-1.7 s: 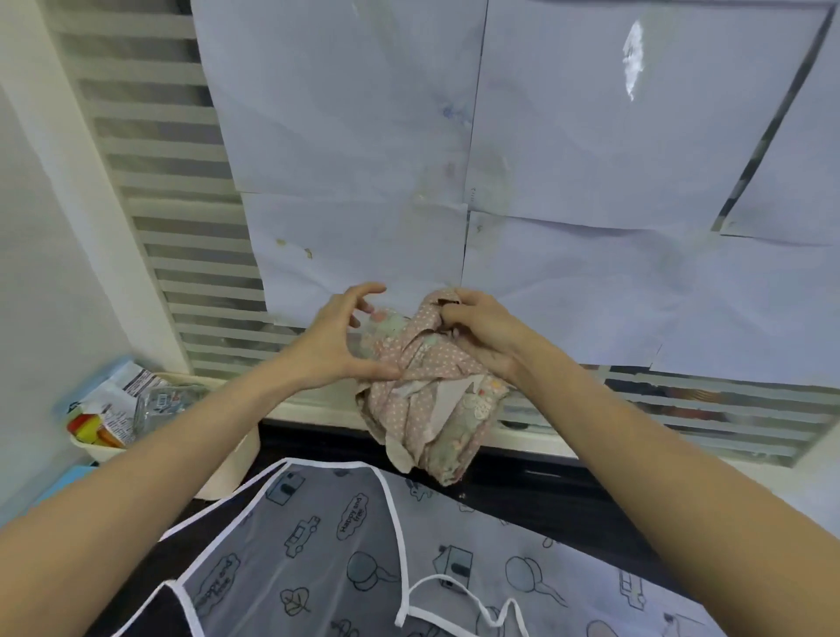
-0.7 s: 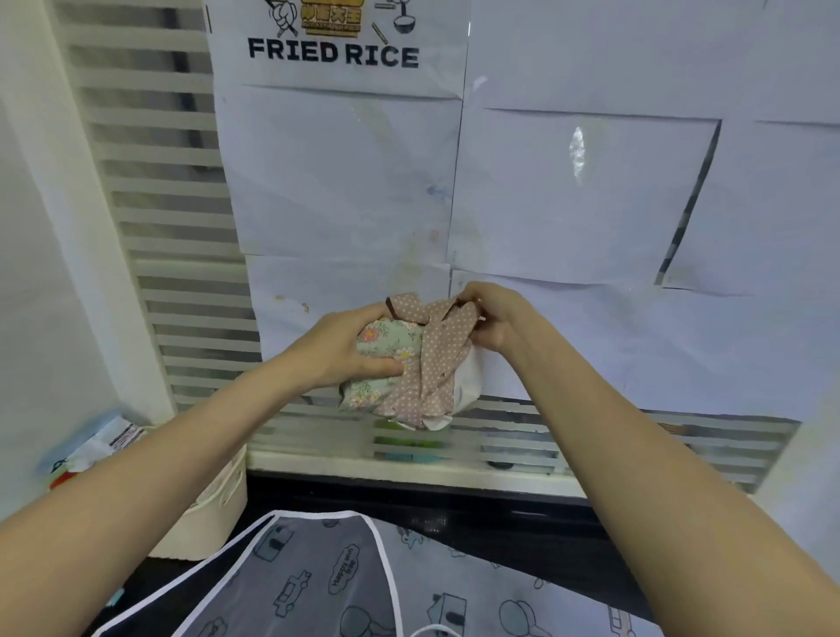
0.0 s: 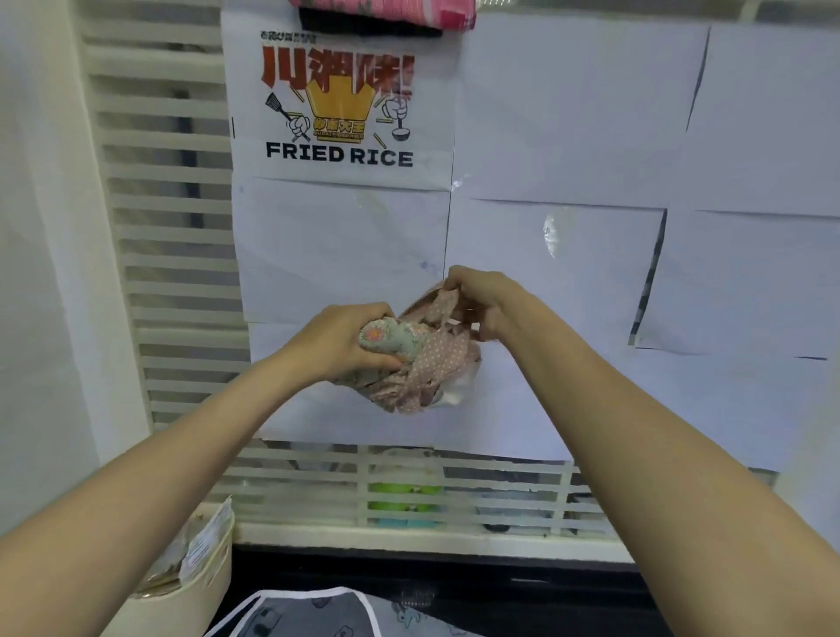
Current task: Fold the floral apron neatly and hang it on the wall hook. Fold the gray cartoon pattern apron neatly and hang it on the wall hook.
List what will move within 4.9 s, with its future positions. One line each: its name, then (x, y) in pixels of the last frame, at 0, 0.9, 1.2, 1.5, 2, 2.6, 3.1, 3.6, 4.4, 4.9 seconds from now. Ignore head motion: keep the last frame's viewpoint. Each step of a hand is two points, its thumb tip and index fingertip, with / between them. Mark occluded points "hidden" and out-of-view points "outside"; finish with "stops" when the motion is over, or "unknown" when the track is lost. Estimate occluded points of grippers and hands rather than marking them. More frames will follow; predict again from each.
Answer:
floral apron with pink dotted straps: (413, 361) (411, 87) outside outside outside outside outside hidden hidden hidden
gray cartoon pattern apron: (341, 617) (341, 617) (341, 617) (341, 617) (341, 617) (341, 617) (341, 617) (341, 617) outside outside
left hand: (404, 363)/(394, 334) (385, 47)/(377, 25) outside outside outside outside outside (376, 469)/(386, 445) outside outside
right hand: (446, 293)/(450, 292) outside outside outside outside outside outside (437, 475)/(434, 467) outside outside/(596, 631)

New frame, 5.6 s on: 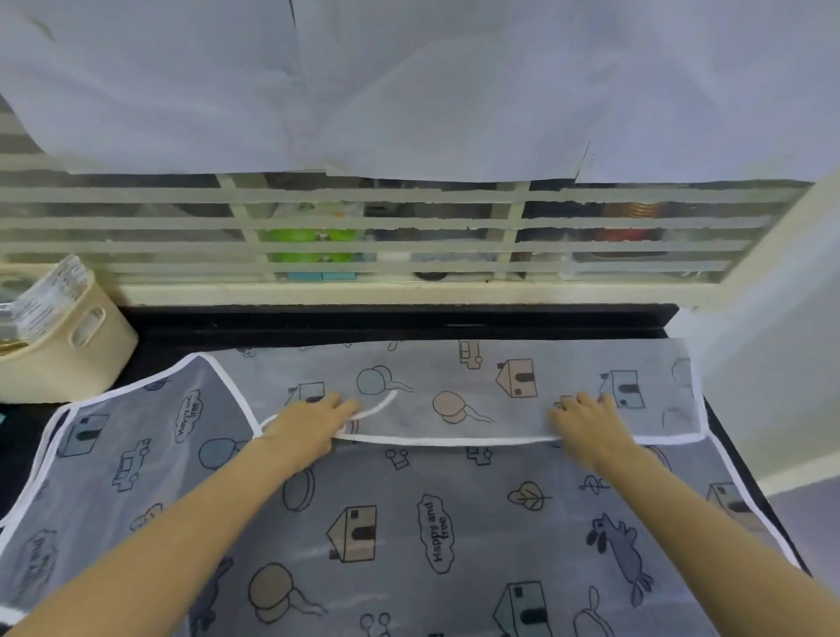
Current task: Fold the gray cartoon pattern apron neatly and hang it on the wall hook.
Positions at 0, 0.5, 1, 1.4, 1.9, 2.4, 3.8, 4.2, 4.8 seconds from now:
gray cartoon pattern apron: (427, 493) (409, 490) (441, 479) (452, 471) (449, 467) (445, 462) (447, 465) (417, 511) (421, 575)
left hand: (327, 429)/(351, 407) (329, 490)/(327, 480) (431, 446)/(442, 358) (424, 450)/(446, 355) (448, 428)/(433, 375) (466, 423)/(459, 352) (342, 401)/(327, 341) (309, 445)/(333, 405) outside
right hand: (568, 429)/(557, 416) (447, 441)/(456, 372) (528, 447)/(495, 404) (515, 412)/(517, 419) (508, 366)/(512, 365) (465, 424)/(475, 348) (478, 369)/(483, 339) (422, 441)/(416, 409) outside

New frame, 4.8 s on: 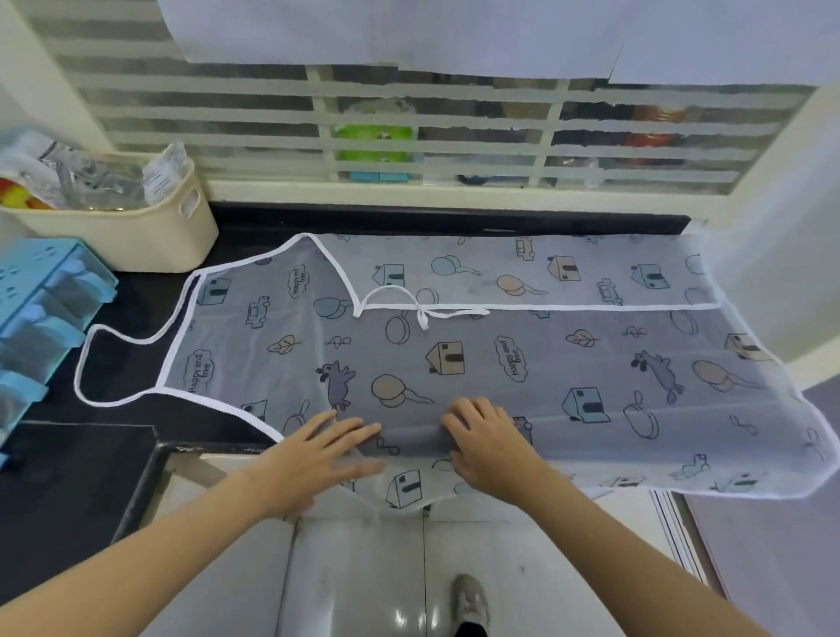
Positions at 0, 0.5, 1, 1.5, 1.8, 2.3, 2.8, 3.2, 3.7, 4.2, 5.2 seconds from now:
gray cartoon pattern apron: (479, 357) (488, 358) (462, 358) (471, 347) (469, 336) (469, 337) (470, 328) (461, 326) (469, 324) (469, 325) (480, 309)
left hand: (307, 487)/(385, 448) (398, 381)/(379, 403) (310, 366)/(289, 382) (394, 358)/(392, 361) (333, 273)/(341, 282) (392, 328)/(388, 287) (405, 351)/(401, 329) (334, 369)/(322, 330) (286, 394)/(277, 385) (299, 373)/(298, 364) (337, 352)/(342, 365)
right hand: (453, 466)/(452, 437) (390, 459)/(400, 415) (654, 330)/(642, 330) (449, 293)/(467, 267) (508, 413)/(517, 405) (574, 316)/(572, 309) (525, 324)/(502, 287) (474, 307)/(467, 291) (392, 396)/(386, 336) (391, 397)/(398, 323) (569, 384)/(551, 367)

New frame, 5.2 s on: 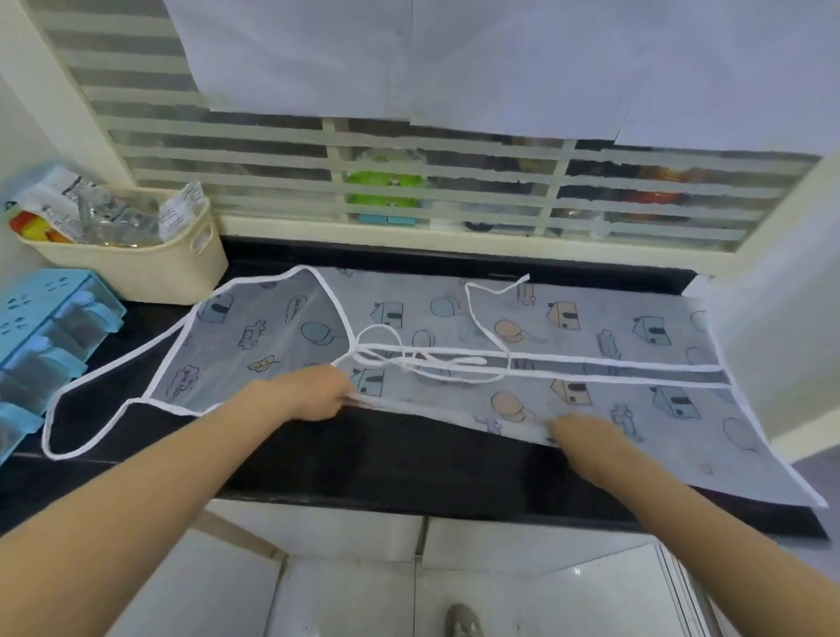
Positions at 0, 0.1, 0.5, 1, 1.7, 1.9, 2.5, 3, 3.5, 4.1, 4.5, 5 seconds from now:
gray cartoon pattern apron: (479, 361) (485, 361) (497, 327) (493, 317) (423, 332) (420, 345) (440, 343) (422, 347) (455, 370) (496, 376) (495, 377) (492, 389)
left hand: (333, 398)/(337, 411) (325, 381)/(319, 385) (353, 263)/(349, 264) (395, 240)/(394, 222) (265, 318)/(261, 321) (203, 309)/(205, 310) (415, 346)/(409, 312) (533, 358)/(512, 330) (570, 404)/(538, 385) (627, 561)/(606, 473) (662, 495)/(615, 484) (595, 493)/(621, 524)
right hand: (567, 444)/(550, 424) (586, 423)/(581, 429) (581, 320)/(574, 313) (481, 282)/(482, 287) (413, 293)/(410, 286) (419, 308)/(411, 308) (478, 306)/(459, 278) (523, 349)/(518, 325) (611, 393)/(584, 373) (631, 389)/(623, 394) (632, 404)/(629, 407) (588, 373)/(583, 378)

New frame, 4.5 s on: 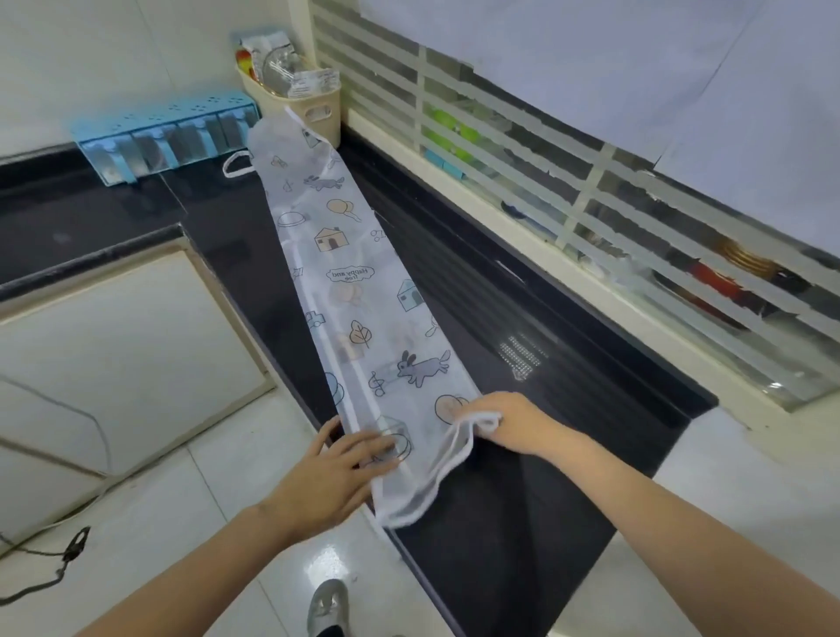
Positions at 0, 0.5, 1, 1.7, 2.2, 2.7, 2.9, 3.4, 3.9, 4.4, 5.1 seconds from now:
gray cartoon pattern apron: (352, 289) (350, 301) (343, 289) (336, 285) (332, 283) (327, 266) (322, 269) (309, 242) (304, 246) (300, 228) (298, 223)
left hand: (384, 478)/(389, 460) (350, 433)/(337, 463) (404, 471)/(407, 399) (305, 371)/(291, 370) (369, 417)/(375, 363) (293, 332)/(293, 347) (305, 328)/(290, 306) (282, 312)/(287, 301) (286, 334)/(299, 277) (262, 244)/(258, 244) (274, 235)/(288, 238)
right hand: (470, 426)/(473, 431) (467, 377)/(470, 385) (430, 438)/(415, 384) (422, 333)/(423, 349) (395, 383)/(400, 340) (403, 323)/(408, 319) (397, 321)/(405, 320) (379, 309)/(370, 299) (360, 283)/(373, 272) (347, 255)/(343, 250) (334, 270)/(323, 246)

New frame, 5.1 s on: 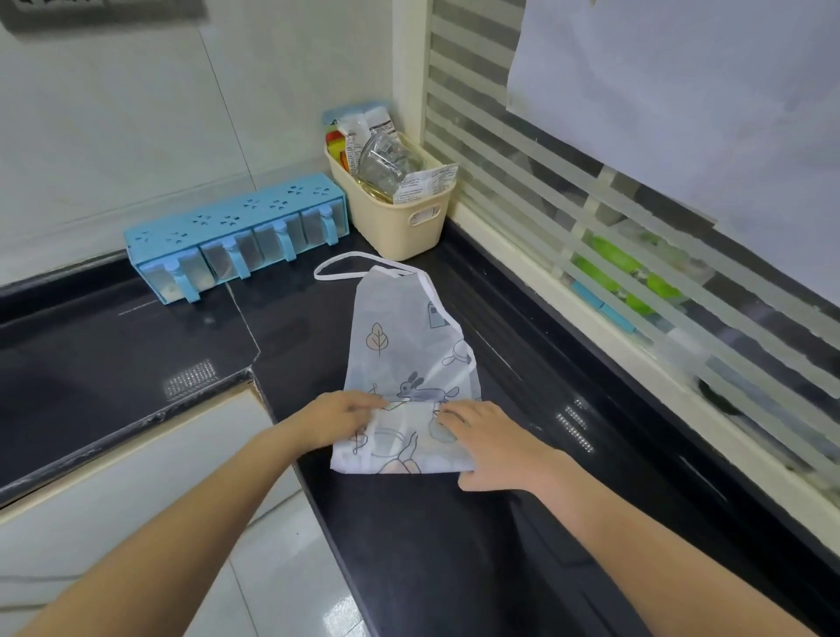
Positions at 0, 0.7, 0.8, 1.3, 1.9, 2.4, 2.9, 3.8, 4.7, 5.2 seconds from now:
gray cartoon pattern apron: (407, 387) (406, 374) (403, 374) (415, 396) (420, 400) (427, 386) (435, 356) (470, 189) (477, 197) (507, 204)
left hand: (378, 414)/(390, 403) (378, 390)/(407, 356) (374, 423)/(404, 368) (391, 354)/(393, 347) (399, 374)/(385, 352) (412, 364)/(421, 341) (424, 373)/(420, 361) (424, 171)/(482, 181) (454, 187)/(473, 198) (504, 194)/(509, 200)
right hand: (458, 469)/(437, 420) (422, 385)/(442, 359) (402, 437)/(415, 385) (423, 376)/(433, 386) (434, 294)/(438, 289) (471, 217)/(478, 205) (517, 209)/(516, 193) (669, 155)/(591, 190) (545, 65)/(534, 170) (655, 72)/(630, 39)

